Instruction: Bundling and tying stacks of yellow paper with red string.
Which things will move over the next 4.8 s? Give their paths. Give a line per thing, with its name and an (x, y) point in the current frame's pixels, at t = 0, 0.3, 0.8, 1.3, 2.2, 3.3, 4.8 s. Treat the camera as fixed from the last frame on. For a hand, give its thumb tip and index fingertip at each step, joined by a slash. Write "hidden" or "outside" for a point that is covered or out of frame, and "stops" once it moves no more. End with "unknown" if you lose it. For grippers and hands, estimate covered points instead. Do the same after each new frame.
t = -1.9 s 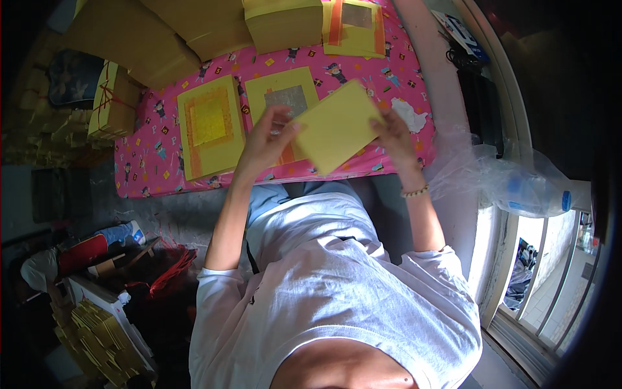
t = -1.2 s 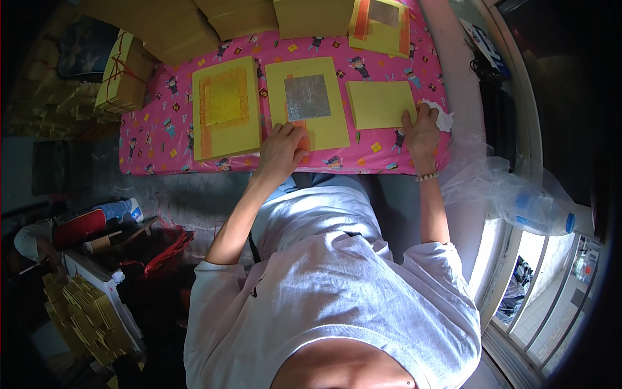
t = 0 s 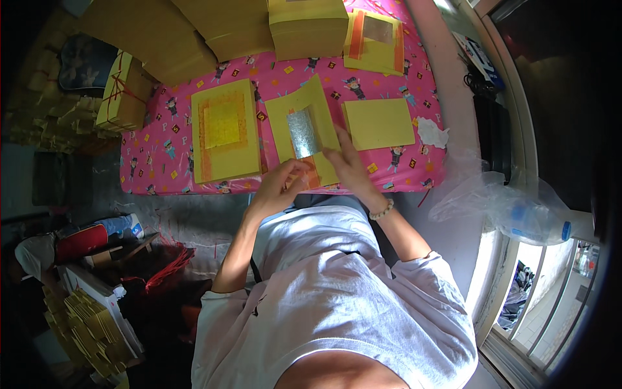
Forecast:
yellow paper stack with silver foil: (303, 132) (292, 130) (288, 139) (288, 138) (289, 142) stops
left hand: (307, 178)/(307, 174) (304, 151)/(307, 150) (310, 152)/(311, 146) stops
right hand: (324, 150)/(327, 126) (308, 176)/(315, 136) (309, 173)/(317, 136) (318, 170)/(319, 138) (326, 159)/(320, 138) stops

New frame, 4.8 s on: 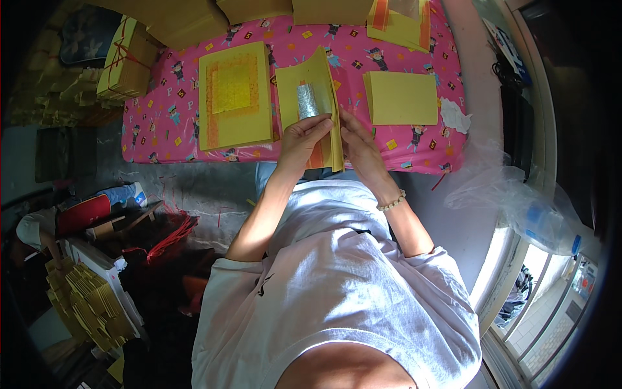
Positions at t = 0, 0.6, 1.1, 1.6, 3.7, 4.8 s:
yellow paper stack with silver foil: (309, 109) (308, 110) (307, 114) (306, 114) (318, 160) (291, 126)
loose yellow sheets with silver foil: outside outside outside outside (308, 95) (364, 85)
left hand: (328, 122)/(331, 116) (330, 123)/(328, 117) (320, 126)/(321, 122) (319, 127)/(321, 125) (301, 122)/(284, 105) (287, 133)/(291, 117)
right hand: (344, 129)/(336, 110) (333, 137)/(331, 113) (354, 5)/outside outside (340, 144)/(340, 134) (415, 110)/(410, 88)

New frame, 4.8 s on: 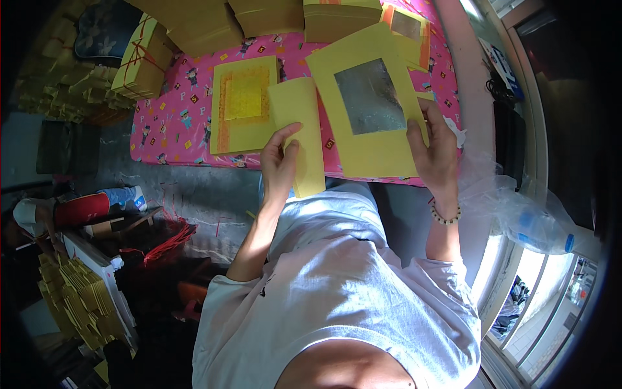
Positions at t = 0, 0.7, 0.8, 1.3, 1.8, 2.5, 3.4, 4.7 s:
yellow paper stack with silver foil: (299, 136) (343, 123) (328, 135) (328, 119) (341, 124) (337, 104) (326, 122) (348, 135)
loose yellow sheets with silver foil: (369, 100) (319, 126) hidden hidden hidden hidden hidden hidden
left hand: (295, 142)/(300, 128) (341, 146)/(342, 125) (350, 150)/(345, 126) (305, 121)/(277, 99) (310, 134)/(303, 114) (306, 110)/(305, 92) (294, 123)/(304, 115) (329, 138)/(325, 119)
right hand: (414, 124)/(410, 105) (366, 143)/(365, 134) (358, 140)/(358, 137) (365, 131)/(365, 120) (359, 137)/(372, 113) (359, 126)/(364, 109) (390, 82)/(385, 77) (354, 95)/(328, 89)

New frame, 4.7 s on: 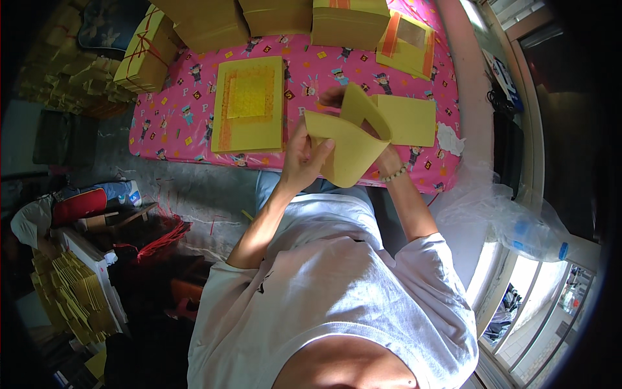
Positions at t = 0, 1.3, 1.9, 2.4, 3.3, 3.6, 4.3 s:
yellow paper stack with silver foil: (350, 138) (343, 129) (345, 123) (357, 133) (343, 127) (341, 126) (350, 127)
left hand: (331, 140)/(328, 121) (328, 109)/(335, 108) (331, 118)/(327, 102) (343, 129)/(336, 118) (336, 112)/(337, 104) (335, 111)/(336, 102) (338, 121)/(333, 106)
right hand: (358, 100)/(332, 92) (358, 117)/(350, 111) (358, 120)/(355, 105) (366, 138)/(370, 113) (357, 115)/(349, 112) (355, 117)/(348, 111) (367, 122)/(360, 108)

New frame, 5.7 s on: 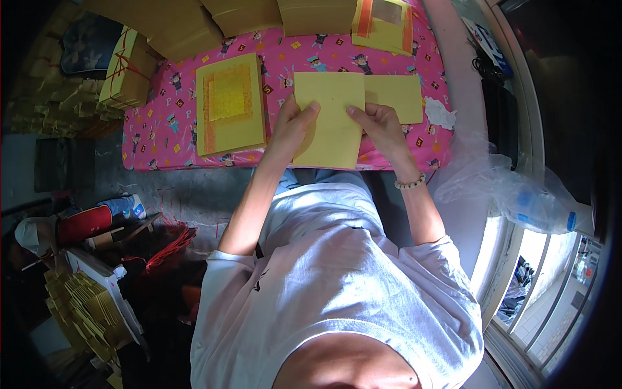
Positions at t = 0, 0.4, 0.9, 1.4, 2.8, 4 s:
yellow paper stack with silver foil: (329, 119) (326, 110) (327, 108) (328, 104) (390, 99) (387, 105)
left hand: (317, 104)/(317, 89) (315, 95)/(316, 85) (315, 93)/(314, 83) (314, 91)/(315, 82) (365, 90)/(356, 75) (362, 110)/(356, 79)
right hand: (351, 109)/(343, 112) (345, 118)/(343, 126) (347, 128)/(342, 132) (355, 135)/(349, 139) (415, 109)/(418, 107) (403, 117)/(408, 105)

